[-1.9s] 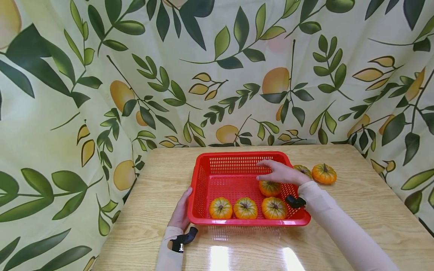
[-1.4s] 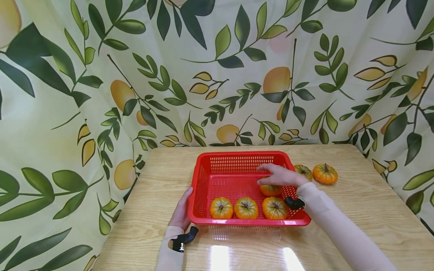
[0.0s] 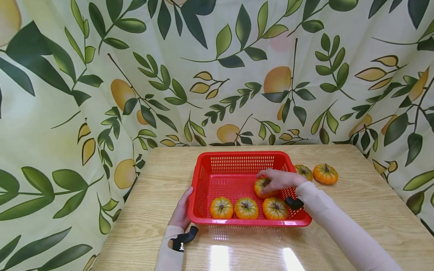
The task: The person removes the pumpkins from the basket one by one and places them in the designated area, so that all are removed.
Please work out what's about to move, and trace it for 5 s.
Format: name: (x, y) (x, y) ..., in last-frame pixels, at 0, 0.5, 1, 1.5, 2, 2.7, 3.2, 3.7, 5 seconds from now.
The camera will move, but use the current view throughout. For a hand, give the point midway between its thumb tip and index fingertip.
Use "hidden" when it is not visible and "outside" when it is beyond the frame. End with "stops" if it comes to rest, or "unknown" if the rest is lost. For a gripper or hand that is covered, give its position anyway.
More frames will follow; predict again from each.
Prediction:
small orange pumpkin: (265, 187) (264, 188) (263, 188) (260, 185) (259, 178) (262, 170) (267, 168) (272, 166) (285, 159)
right hand: (261, 188) (261, 190) (261, 190) (259, 186) (258, 179) (261, 170) (267, 168) (272, 166) (285, 157)

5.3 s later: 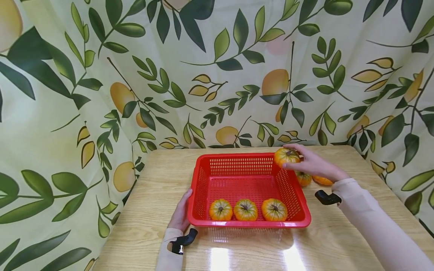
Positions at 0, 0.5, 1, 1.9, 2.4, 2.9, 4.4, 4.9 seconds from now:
small orange pumpkin: (287, 158) (293, 155) (300, 153) (316, 152) (323, 153) (330, 155) (347, 163) (349, 167)
right hand: (287, 156) (294, 151) (301, 150) (318, 147) (326, 148) (334, 149) (352, 158) (354, 162)

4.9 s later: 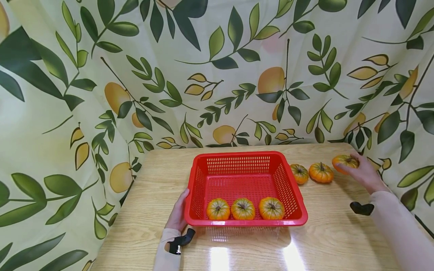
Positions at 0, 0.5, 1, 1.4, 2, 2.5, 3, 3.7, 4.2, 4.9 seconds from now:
small orange pumpkin: (345, 164) (347, 168) (348, 172) stops
right hand: (351, 159) (354, 163) (355, 167) (356, 168) (356, 170) (362, 164) (364, 150) (333, 139) (316, 140) (293, 145)

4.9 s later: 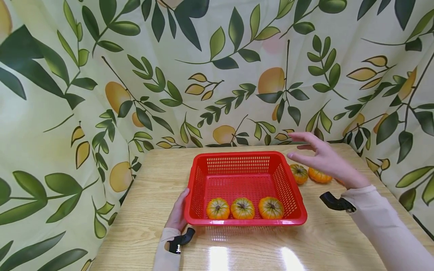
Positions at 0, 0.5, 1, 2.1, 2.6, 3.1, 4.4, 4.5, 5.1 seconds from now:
small orange pumpkin: (271, 209) (271, 209) (271, 209) (271, 209) (271, 209) (271, 208) (270, 204) (269, 202) (267, 189)
right hand: (293, 145) (274, 160) (265, 174) (266, 204) (268, 209) (269, 210) (268, 205) (267, 204) (264, 189)

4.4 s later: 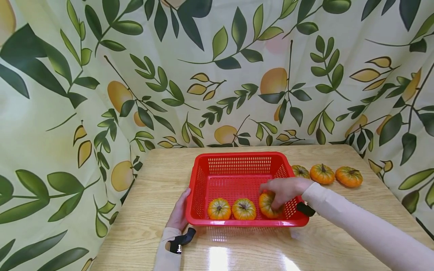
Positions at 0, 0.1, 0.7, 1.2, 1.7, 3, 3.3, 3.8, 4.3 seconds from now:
small orange pumpkin: (271, 205) (271, 203) (268, 190) (271, 182) (274, 175) (297, 171) (302, 172) (308, 173) (313, 176)
right hand: (269, 206) (269, 205) (266, 190) (270, 179) (273, 169) (299, 162) (304, 163) (312, 166) (316, 169)

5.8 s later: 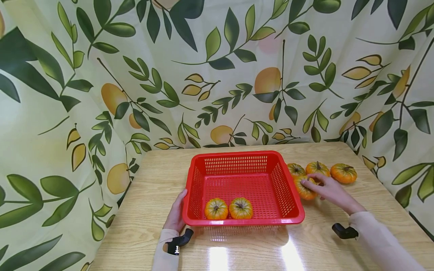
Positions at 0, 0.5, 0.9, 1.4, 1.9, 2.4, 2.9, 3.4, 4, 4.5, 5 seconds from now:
right hand: (309, 181) (308, 184) (308, 185) (308, 187) (308, 188) (307, 189) (310, 188) (316, 176) (300, 163) (276, 162) (261, 165)

